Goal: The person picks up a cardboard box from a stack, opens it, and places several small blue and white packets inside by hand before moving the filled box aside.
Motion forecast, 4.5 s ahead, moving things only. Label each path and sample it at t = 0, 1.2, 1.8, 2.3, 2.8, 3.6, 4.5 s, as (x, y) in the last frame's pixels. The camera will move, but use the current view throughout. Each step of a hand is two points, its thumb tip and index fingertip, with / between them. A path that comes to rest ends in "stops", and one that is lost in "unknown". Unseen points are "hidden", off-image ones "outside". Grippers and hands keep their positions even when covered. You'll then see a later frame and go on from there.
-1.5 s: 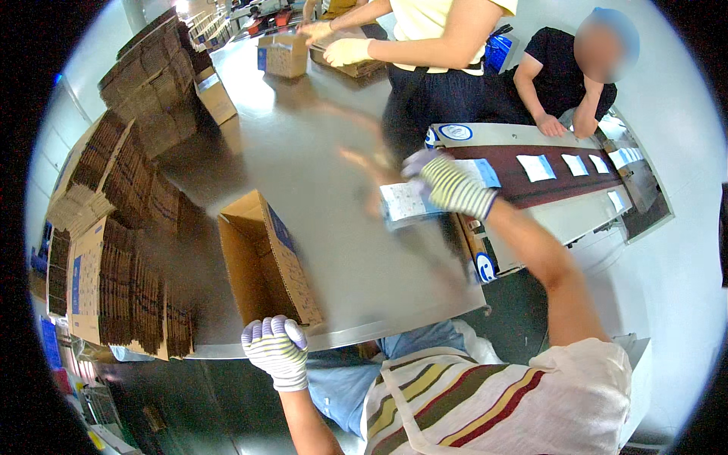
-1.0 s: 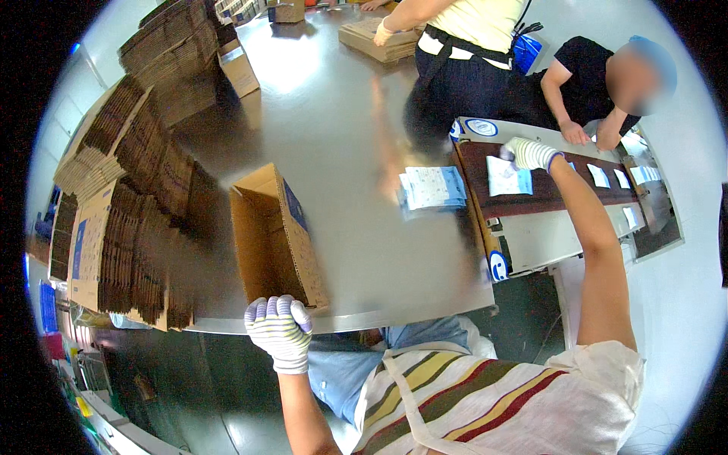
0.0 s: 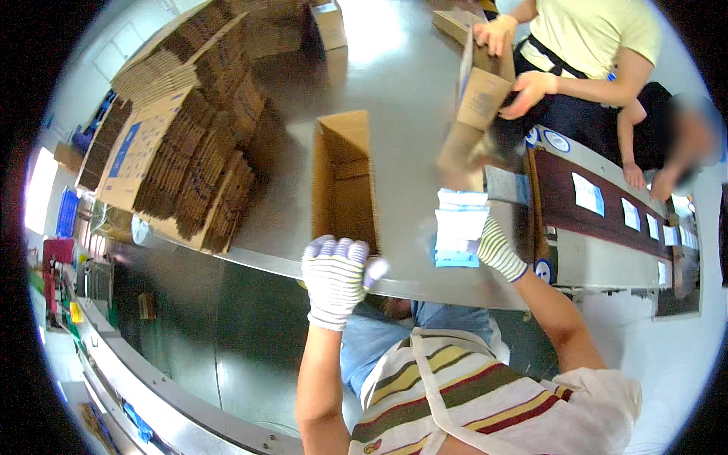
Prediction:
brown cardboard box with blue label: (345, 188) (338, 221) (553, 167) (567, 175) (427, 185) (292, 244) (522, 190)
bunch of blue and white packets: (460, 227) (354, 248) hidden hidden hidden hidden (359, 270)
bunch of blue and white packets: hidden (512, 183) (512, 183) (512, 183) (469, 227) (306, 187) (357, 244)
left hand: (376, 259)/(363, 252) (345, 219)/(343, 212) (367, 235)/(354, 225) (363, 238)/(353, 227) (366, 238)/(354, 230) (373, 239)/(361, 232) (348, 217)/(335, 218)
right hand: (455, 239)/(451, 205) (358, 285)/(351, 215) (394, 254)/(397, 182) (526, 164)/(517, 145) (482, 244)/(470, 201) (335, 204)/(328, 162) (370, 272)/(362, 260)

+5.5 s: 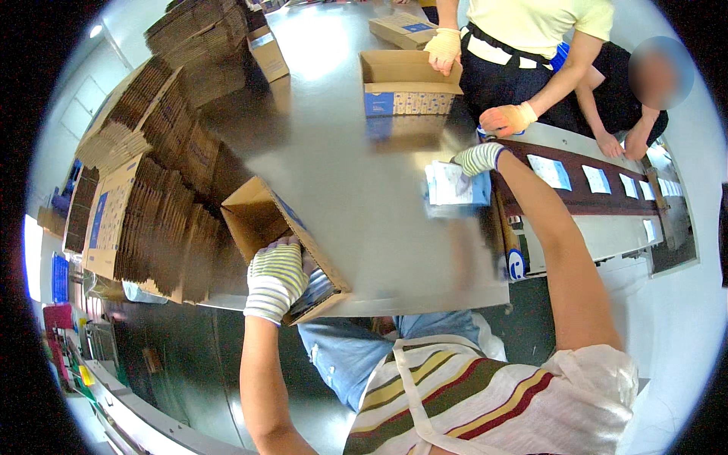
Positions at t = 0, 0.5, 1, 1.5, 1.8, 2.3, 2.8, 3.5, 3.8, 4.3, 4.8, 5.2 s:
brown cardboard box with blue label: (282, 248) (239, 271) (263, 280) (258, 238) (253, 154) outside stops
brown cardboard box with blue label: (110, 216) (110, 216) (110, 216) (110, 216) (110, 216) (110, 216) (102, 231) (307, 254) (313, 259) (310, 252) (317, 245) (313, 240)
bunch of blue and white packets: (456, 184) (335, 183) (270, 204) (306, 210) (301, 164) hidden hidden hidden hidden hidden hidden hidden
left hand: (308, 259)/(295, 242) (312, 263)/(292, 245) (328, 253)/(311, 243) (339, 255)/(330, 239) (286, 214)/(289, 200) (189, 220)/(184, 193) (141, 198)/(141, 175) (219, 301)/(207, 282) (243, 270)/(222, 265) (254, 271)/(234, 247) (318, 235)/(301, 255) (348, 263)/(322, 232)
right hand: (468, 188)/(459, 170) (345, 214)/(326, 167) (290, 218)/(282, 172) (334, 333)/(314, 326) (310, 218)/(298, 208) (328, 225)/(324, 198) (333, 241)/(330, 214) (417, 162)/(391, 166) (385, 202)/(375, 194) (347, 235)/(378, 225) (341, 219)/(353, 208) (346, 219)/(343, 201)

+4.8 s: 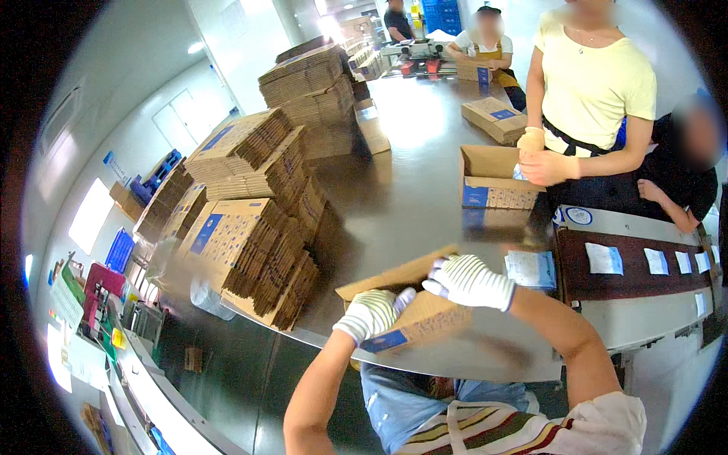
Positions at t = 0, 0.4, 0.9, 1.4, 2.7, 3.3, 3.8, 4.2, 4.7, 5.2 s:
brown cardboard box with blue label: (409, 305) (408, 299) (412, 272) (413, 303) (396, 289) stops
left hand: (413, 297)/(393, 311) (431, 324)/(414, 296) (425, 323)/(406, 297) (373, 364)/(363, 348) (426, 339)/(416, 336) (420, 335)/(416, 334) stops
right hand: (432, 288)/(442, 280) (437, 288)/(437, 273) (441, 283)/(453, 238) (402, 332)/(396, 309) (413, 292)/(401, 283) stops

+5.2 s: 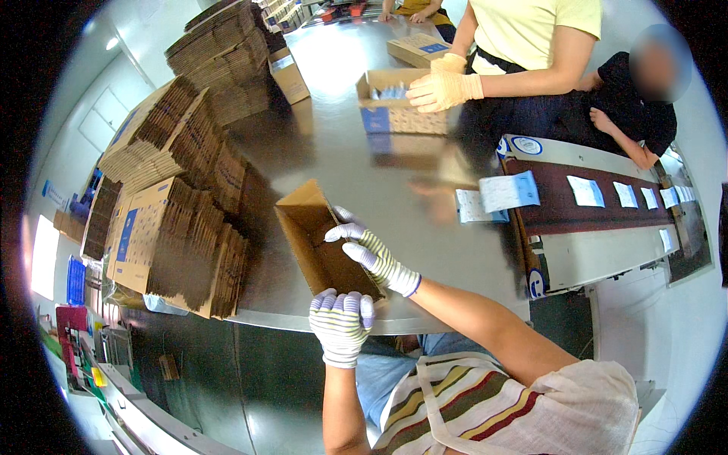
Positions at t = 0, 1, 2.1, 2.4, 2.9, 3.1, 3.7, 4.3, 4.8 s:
brown cardboard box with blue label: (328, 245) (333, 250) (326, 247) (332, 260) (341, 253) (342, 252) (336, 248) stops
bunch of blue and white packets: (482, 205) (482, 205) (454, 258) (321, 239) (349, 287) (349, 293) hidden hidden hidden
left hand: (363, 296)/(360, 298) (359, 298)/(354, 302) (370, 296)/(364, 299) (380, 291)/(369, 295) (341, 217)/(335, 213) (355, 237)/(347, 236) (369, 300)/(360, 291) (376, 290)/(367, 281) (372, 290)/(364, 278)
right hand: (346, 248)/(330, 239) (576, 175)/(572, 169) (459, 268)/(450, 234) (337, 256)/(320, 220) (373, 291)/(353, 245) (378, 325)/(360, 255) (376, 323)/(353, 257) (501, 175)/(503, 165) (498, 182)/(488, 168)

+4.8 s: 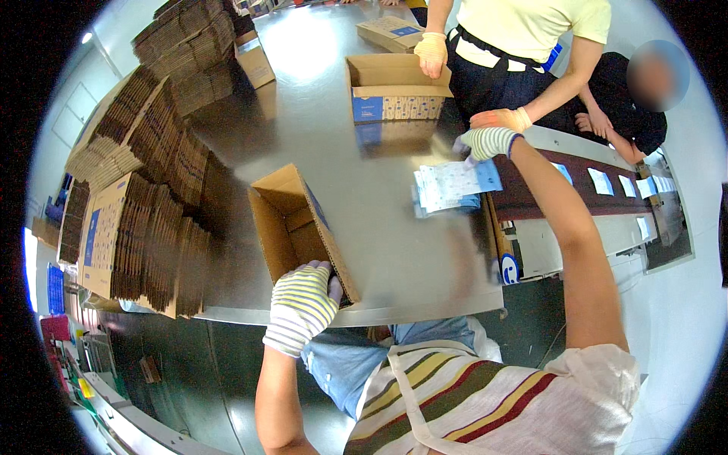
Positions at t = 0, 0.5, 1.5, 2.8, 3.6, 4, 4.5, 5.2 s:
brown cardboard box with blue label: (299, 235) (278, 247) (286, 261) (300, 258) (289, 264) (286, 263) (290, 288) (251, 280)
bunch of blue and white packets: (452, 187) (414, 266) (303, 264) (328, 289) (327, 294) (326, 290) (327, 297) hidden
bunch of blue and white packets: hidden hidden (449, 189) (449, 189) (427, 257) (413, 269) (264, 216) (293, 219)
left hand: (334, 281)/(327, 268) (343, 277)/(332, 264) (296, 199)/(291, 195) (324, 270)/(312, 254) (327, 267)/(312, 253) (327, 269)/(314, 249) (337, 262)/(318, 249) (335, 265)/(324, 255)
right hand: (469, 165)/(458, 151) (431, 275)/(420, 237) (319, 262)/(304, 205) (476, 156)/(472, 147) (444, 241)/(426, 237) (420, 266)/(414, 255) (268, 238)/(247, 229) (338, 351)/(310, 338)

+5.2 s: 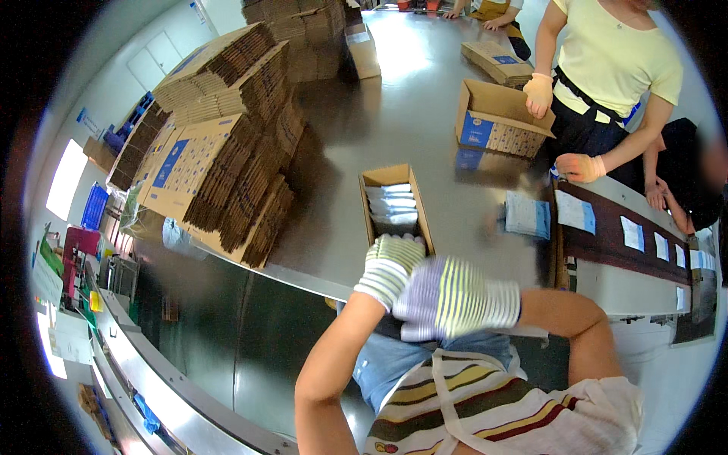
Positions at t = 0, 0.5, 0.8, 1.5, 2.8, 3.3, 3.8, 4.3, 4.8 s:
brown cardboard box with blue label: (396, 227) (421, 84) (510, 20) stops
brown cardboard box with blue label: (188, 165) (188, 165) (188, 165) (185, 170) (399, 247) (411, 241) (403, 243) (393, 222) (414, 251)
bunch of blue and white packets: (391, 205) (423, 75) hidden hidden hidden hidden hidden hidden hidden
left hand: (418, 256)/(409, 245) (407, 248)/(414, 225) (333, 264)/(338, 242) (233, 153)/(239, 136) (339, 272)/(328, 232) (411, 274)/(368, 259) (433, 278)/(423, 233) (401, 259)/(373, 232) (410, 294)/(415, 283)
right hand: (411, 328)/(394, 307) (402, 127)/(399, 104) (416, 232)/(415, 207) (422, 256)/(424, 235) (457, 245)/(452, 219) (456, 253)/(449, 249) (439, 238)/(435, 229) (500, 237)/(514, 206) (399, 276)/(398, 244)

